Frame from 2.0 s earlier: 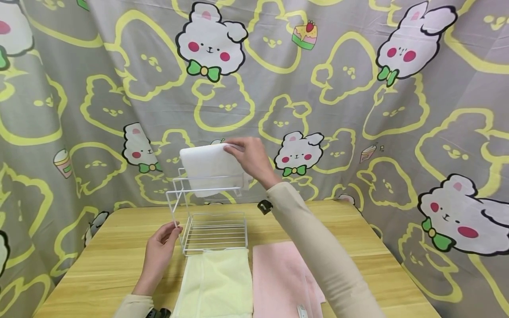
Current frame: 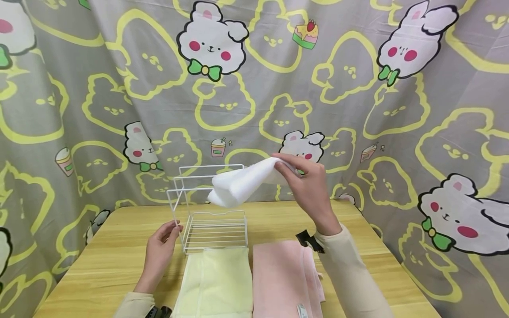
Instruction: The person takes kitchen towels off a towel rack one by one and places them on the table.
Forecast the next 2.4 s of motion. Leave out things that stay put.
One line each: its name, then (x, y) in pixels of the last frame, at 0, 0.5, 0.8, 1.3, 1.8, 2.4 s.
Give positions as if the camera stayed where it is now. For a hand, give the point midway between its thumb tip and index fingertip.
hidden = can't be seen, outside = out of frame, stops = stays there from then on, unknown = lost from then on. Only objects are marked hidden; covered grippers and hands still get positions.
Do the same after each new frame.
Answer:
white kitchen towel: (247, 181) (267, 183) (274, 186) (295, 204) (281, 218) (279, 229)
right hand: (274, 161) (294, 161) (301, 163) (305, 169) (291, 189) (285, 200)

